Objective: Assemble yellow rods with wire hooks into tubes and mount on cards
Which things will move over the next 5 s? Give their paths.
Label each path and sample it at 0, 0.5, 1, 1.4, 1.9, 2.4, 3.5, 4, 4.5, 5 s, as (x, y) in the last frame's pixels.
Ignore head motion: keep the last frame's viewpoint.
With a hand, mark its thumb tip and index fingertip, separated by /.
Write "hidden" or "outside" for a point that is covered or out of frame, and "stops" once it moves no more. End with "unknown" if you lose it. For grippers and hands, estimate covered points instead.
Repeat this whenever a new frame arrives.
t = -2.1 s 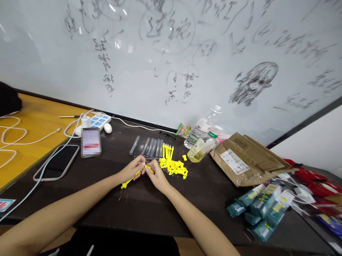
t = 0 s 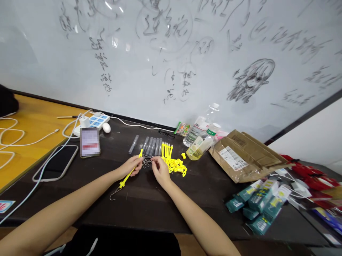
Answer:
yellow rod with wire hook: (132, 171) (133, 172) (132, 169) (132, 170) (133, 171) (132, 174) (144, 167) (152, 163) (148, 172) (160, 159)
clear plastic tube: (160, 146) (160, 146) (160, 146) (159, 145) (159, 145) (161, 150) (160, 161) (159, 160) (150, 172) (165, 158)
left hand: (143, 157)/(140, 164) (147, 161)/(145, 166) (142, 157)/(139, 162) (142, 160)/(141, 163) (145, 160)/(143, 165) (147, 167)/(141, 171) (144, 169)/(148, 159) (145, 162)/(149, 157) (139, 155)/(143, 151) (143, 157)/(146, 163)
right hand: (154, 163)/(151, 161) (162, 157)/(159, 155) (160, 150)/(162, 146) (161, 150)/(163, 145) (158, 150)/(161, 152) (157, 155)/(153, 155) (149, 163)/(146, 163) (147, 165)/(145, 164) (138, 179)/(136, 174) (152, 161)/(152, 160)

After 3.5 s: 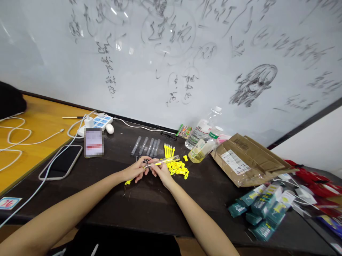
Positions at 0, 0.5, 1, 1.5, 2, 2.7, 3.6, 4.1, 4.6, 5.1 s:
yellow rod with wire hook: (146, 168) (155, 163) (151, 173) (163, 160) (164, 161) (164, 160) (164, 161) (164, 161) (157, 164) (150, 152)
clear plastic tube: (164, 161) (163, 160) (155, 172) (170, 158) (172, 157) (169, 157) (168, 159) (169, 159) (156, 162) (146, 152)
left hand: (147, 169)/(151, 159) (147, 163)/(152, 157) (142, 156)/(146, 152) (145, 158)/(148, 163) (148, 164)/(147, 172) (149, 167)/(148, 171) (148, 168)/(147, 172) (148, 169)/(146, 173) (144, 157)/(143, 162) (135, 149)/(134, 156)
right hand: (151, 164)/(149, 163) (150, 165)/(148, 164) (141, 179)/(138, 174) (155, 162)/(155, 161) (158, 162)/(159, 160) (154, 163)/(155, 161) (152, 166)/(155, 163) (152, 166)/(154, 163) (151, 166)/(152, 160) (173, 173)/(170, 170)

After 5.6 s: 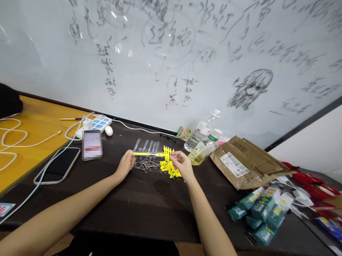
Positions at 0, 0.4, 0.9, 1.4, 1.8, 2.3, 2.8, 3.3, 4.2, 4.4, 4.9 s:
small yellow plastic cap: (171, 155) (169, 157) (167, 159) (163, 160) (165, 159) (172, 160) (178, 162) (184, 164) stops
small yellow plastic cap: (186, 160) (186, 160) (186, 160) (186, 160) (186, 160) (185, 159) (186, 156) (167, 157) (166, 158) (164, 159) (164, 159)
right hand: (170, 157)/(171, 156) (169, 158)/(170, 156) (165, 161)/(166, 159) (164, 161)/(166, 161) (163, 160)/(164, 160) (186, 159)/(185, 157) (185, 157)/(186, 156) (169, 158)/(172, 161) (167, 159)/(171, 158) (165, 161)/(168, 159) (168, 159)/(166, 158)

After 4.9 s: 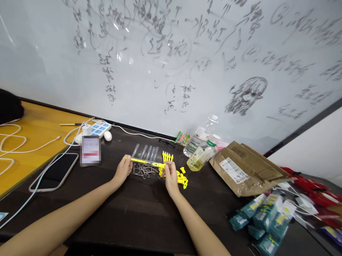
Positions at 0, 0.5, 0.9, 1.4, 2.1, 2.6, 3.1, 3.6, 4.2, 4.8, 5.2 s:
yellow rod with wire hook: (146, 162) (146, 163) (146, 163) (147, 162) (147, 164) (147, 164) (147, 163) (150, 168) (145, 167) stops
clear plastic tube: (144, 162) (145, 163) (145, 163) (146, 162) (146, 164) (145, 164) (146, 163) (149, 168) (144, 167) stops
small yellow plastic cap: (162, 166) (162, 167) (161, 166) (162, 165) (161, 166) (158, 168) (162, 164) (165, 165) (160, 166) (156, 169) (156, 167)
left hand: (132, 156)/(129, 164) (132, 157)/(130, 164) (132, 157)/(130, 164) (134, 157)/(131, 164) (133, 157)/(130, 165) (133, 157)/(131, 165) (138, 163)/(136, 169) (143, 172)/(139, 176) (139, 164)/(137, 171) (131, 162)/(132, 170) (131, 161)/(132, 169)
right hand: (167, 166)/(164, 165) (166, 164)/(167, 167) (165, 166)/(166, 166) (165, 166)/(166, 164) (164, 167)/(164, 166) (162, 167)/(162, 168) (168, 164)/(167, 163) (171, 162)/(171, 162) (163, 166)/(166, 167) (159, 169)/(163, 171) (177, 161)/(177, 161)

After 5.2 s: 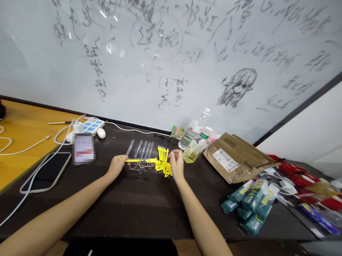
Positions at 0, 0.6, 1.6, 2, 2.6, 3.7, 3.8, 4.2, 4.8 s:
yellow rod with wire hook: (139, 161) (140, 161) (140, 161) (139, 160) (139, 161) (139, 161) (139, 161) (140, 161) (146, 170)
clear plastic tube: (137, 161) (139, 161) (139, 161) (138, 160) (138, 161) (138, 161) (138, 161) (140, 161) (146, 170)
small yellow plastic clip: hidden (166, 164) (161, 165) (159, 161) (159, 161) (159, 162) (159, 162) (160, 161) (162, 160)
left hand: (126, 157)/(128, 164) (128, 158)/(130, 165) (127, 157)/(130, 164) (126, 157)/(128, 164) (126, 157)/(129, 165) (127, 158)/(130, 165) (127, 158)/(130, 165) (131, 157)/(131, 165) (142, 177)/(148, 167)
right hand: (172, 154)/(172, 154) (169, 164)/(165, 164) (158, 166)/(159, 166) (161, 161)/(160, 160) (160, 162)/(160, 162) (160, 163)/(161, 161) (160, 162)/(161, 162) (161, 163)/(161, 162) (163, 160)/(163, 159)

